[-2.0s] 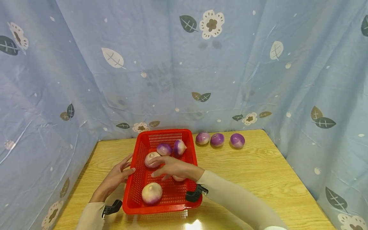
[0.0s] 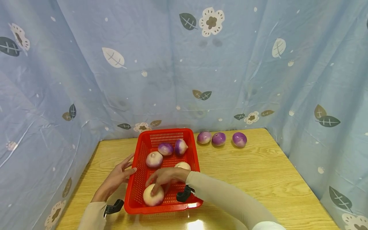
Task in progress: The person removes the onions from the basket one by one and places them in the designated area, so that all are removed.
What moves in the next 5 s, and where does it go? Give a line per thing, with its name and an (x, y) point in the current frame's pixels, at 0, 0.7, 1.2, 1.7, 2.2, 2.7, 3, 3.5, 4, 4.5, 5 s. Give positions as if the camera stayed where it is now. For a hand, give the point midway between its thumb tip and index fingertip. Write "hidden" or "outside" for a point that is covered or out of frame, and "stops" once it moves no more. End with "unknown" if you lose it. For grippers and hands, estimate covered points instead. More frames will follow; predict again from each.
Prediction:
white onion with purple base: (154, 195) (152, 185) (157, 177) (169, 168) (183, 157) (195, 152) (202, 151) (205, 150) (206, 151) (205, 154) (204, 155)
right hand: (150, 193) (150, 182) (156, 173) (170, 164) (185, 152) (199, 148) (206, 146) (209, 145) (209, 146) (207, 149) (211, 148)

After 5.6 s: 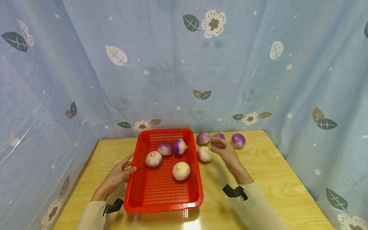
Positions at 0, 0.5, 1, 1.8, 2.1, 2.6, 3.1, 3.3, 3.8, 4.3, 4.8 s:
mostly white onion: (181, 171) (181, 171) (181, 171) (181, 171) (181, 171) (180, 171) (170, 172) (167, 174) (165, 177) (164, 178) (161, 174)
right hand: (212, 144) (202, 146) (192, 151) (176, 160) (173, 161) (170, 162) (166, 168) (164, 172) (161, 176) (160, 177) (159, 172)

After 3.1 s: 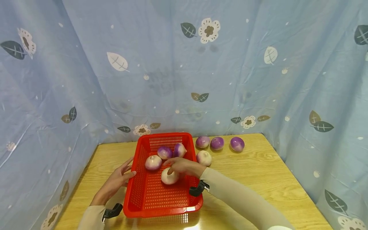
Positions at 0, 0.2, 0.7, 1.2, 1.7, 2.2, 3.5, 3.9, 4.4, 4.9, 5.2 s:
mostly white onion: (170, 176) (167, 177) (165, 181) (164, 181) (161, 177) (165, 171) (205, 155) (213, 155) (220, 155) stops
right hand: (166, 172) (164, 175) (161, 179) (160, 180) (159, 176) (164, 168) (206, 152) (215, 151) (222, 151) stops

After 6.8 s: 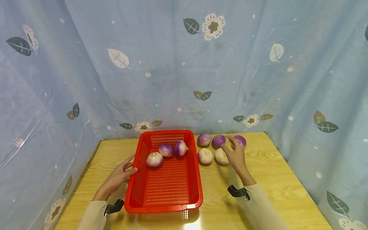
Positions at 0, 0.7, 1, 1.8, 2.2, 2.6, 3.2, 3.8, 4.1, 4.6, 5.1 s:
right hand: (226, 141) (211, 140) (201, 140) (172, 146) (165, 150) (162, 152) (157, 153) (153, 155) (152, 157) (149, 161) (148, 161)

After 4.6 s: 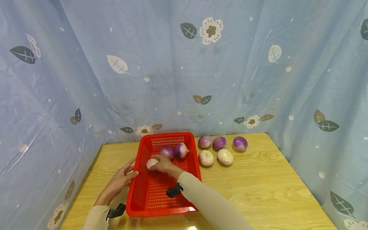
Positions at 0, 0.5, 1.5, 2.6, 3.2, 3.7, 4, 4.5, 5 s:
pinkish white and purple onion: (154, 164) (152, 163) (155, 159) (182, 160) (198, 157) (213, 156) (220, 156) (231, 156) (238, 156)
right hand: (150, 163) (148, 163) (152, 158) (181, 160) (198, 157) (213, 155) (219, 155) (231, 154) (239, 154)

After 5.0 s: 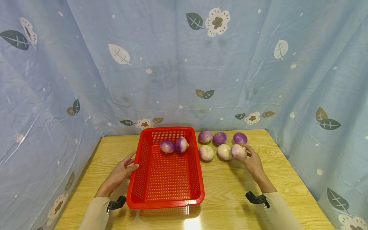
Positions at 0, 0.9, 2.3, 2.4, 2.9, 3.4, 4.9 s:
right hand: (240, 150) (244, 153) (249, 139) (245, 138) (226, 136) (209, 138) (176, 140)

